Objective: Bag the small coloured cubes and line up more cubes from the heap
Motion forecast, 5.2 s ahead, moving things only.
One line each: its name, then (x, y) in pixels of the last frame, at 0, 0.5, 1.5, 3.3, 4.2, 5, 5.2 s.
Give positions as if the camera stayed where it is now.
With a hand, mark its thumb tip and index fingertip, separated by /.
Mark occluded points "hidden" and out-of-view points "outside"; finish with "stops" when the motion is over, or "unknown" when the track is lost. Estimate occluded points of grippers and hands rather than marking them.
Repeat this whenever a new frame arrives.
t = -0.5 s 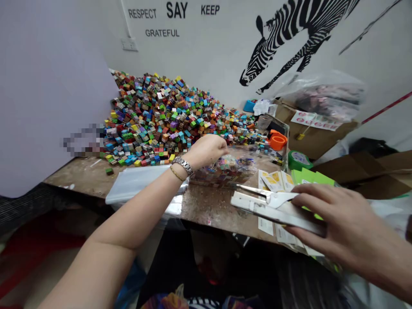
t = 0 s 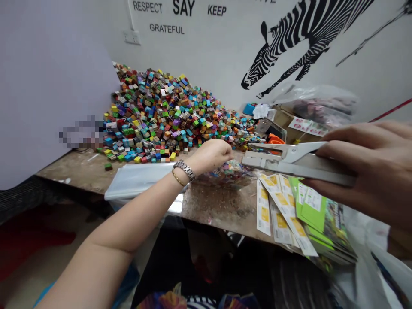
clear bag filled with coloured cubes: (229, 168) (225, 170) (223, 174) (224, 177) (225, 179) (220, 175) (218, 174)
silver plier stapler: (296, 161) (284, 161) (263, 159) hidden (258, 157) (255, 155) (263, 155)
left hand: (233, 157)/(223, 165) (231, 157)/(227, 163) (229, 156)/(226, 164) (242, 172)/(231, 165) (242, 171)/(234, 166) (225, 162)/(222, 161) (225, 161)/(220, 160)

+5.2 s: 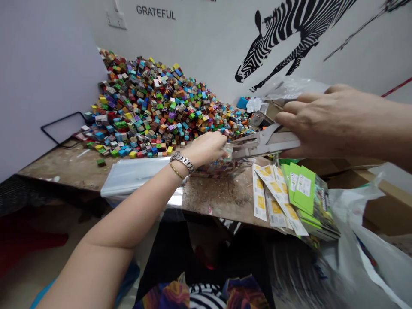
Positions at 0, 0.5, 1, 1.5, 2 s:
clear bag filled with coloured cubes: (218, 166) (220, 159) (224, 159) (225, 159) (238, 155)
silver plier stapler: (264, 143) (277, 191) (228, 198) (223, 193) (235, 194)
left hand: (224, 152)/(220, 152) (227, 140)/(221, 146) (228, 138)/(222, 144) (230, 139)/(221, 145) (245, 135)/(234, 139)
right hand: (270, 164)/(285, 126) (283, 205)/(292, 190) (235, 208)/(237, 193) (225, 202)/(228, 186) (260, 195)/(255, 182)

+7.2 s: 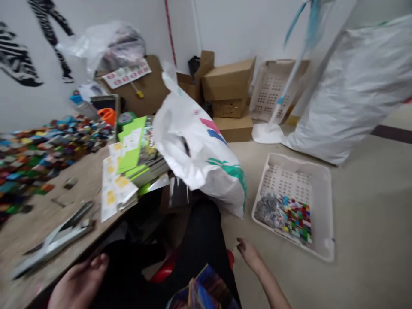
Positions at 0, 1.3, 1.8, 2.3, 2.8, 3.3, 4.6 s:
right hand: (239, 245)/(234, 240) outside (10, 308)/outside outside outside outside outside

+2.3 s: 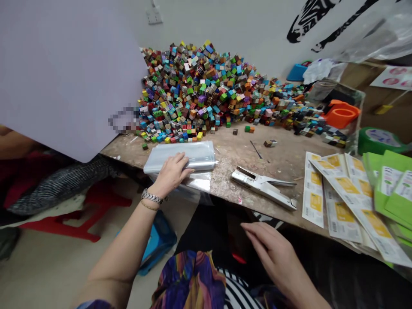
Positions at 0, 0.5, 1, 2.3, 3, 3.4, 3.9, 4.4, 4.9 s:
empty clear plastic bag: hidden (189, 197) (188, 199) (185, 194) (184, 204) (181, 207) (178, 209) (173, 206) (174, 215)
left hand: (191, 169)/(190, 160) (187, 175)/(188, 164) (185, 175)/(186, 165) (157, 196)/(159, 194) (167, 213)/(170, 213) (166, 214)/(171, 215) (163, 218)/(166, 219) (168, 222)/(167, 242) (182, 172)/(183, 162)
right hand: (249, 233)/(240, 225) (206, 212)/(206, 218) (202, 221)/(203, 220) (206, 216)/(202, 216) (201, 225)/(199, 229) (200, 217)/(203, 225) (201, 215)/(201, 220) (190, 221)/(190, 224) (190, 227)/(196, 242)

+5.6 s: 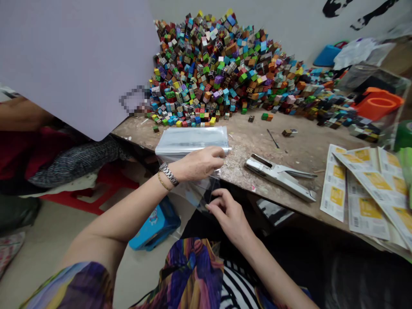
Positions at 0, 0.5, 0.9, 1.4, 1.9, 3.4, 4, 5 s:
empty clear plastic bag: (190, 189) (188, 187) (190, 198) (202, 198) (261, 259) (308, 251) (287, 206) (292, 241)
left hand: (216, 164)/(216, 171) (212, 159)/(218, 163) (206, 155)/(215, 147) (210, 156)/(221, 148) (209, 155)/(220, 148) (287, 171)/(288, 182) (275, 177)/(268, 184) (299, 192)/(291, 197)
right hand: (209, 203)/(210, 198) (208, 177)/(213, 185) (206, 190)/(210, 200) (216, 226)/(217, 240) (315, 254)/(321, 275) (395, 195)/(382, 208) (375, 189)/(366, 202) (285, 199)/(277, 192)

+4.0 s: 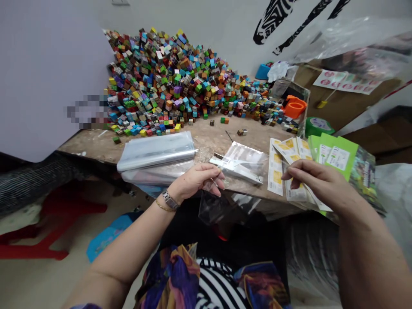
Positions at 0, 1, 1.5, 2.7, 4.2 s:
silver plier stapler: (236, 169) (236, 169) (236, 169) (236, 169) (229, 164)
empty clear plastic bag: (238, 193) (241, 221) (231, 215) (204, 195) (159, 158)
left hand: (224, 171)/(223, 178) (240, 180)/(237, 185) (237, 177)/(235, 184) (221, 163)/(215, 178) (176, 153)/(181, 146)
right hand: (285, 167)/(286, 178) (234, 187)/(228, 183) (235, 189)/(228, 187) (234, 181)/(233, 157) (226, 168)/(227, 158)

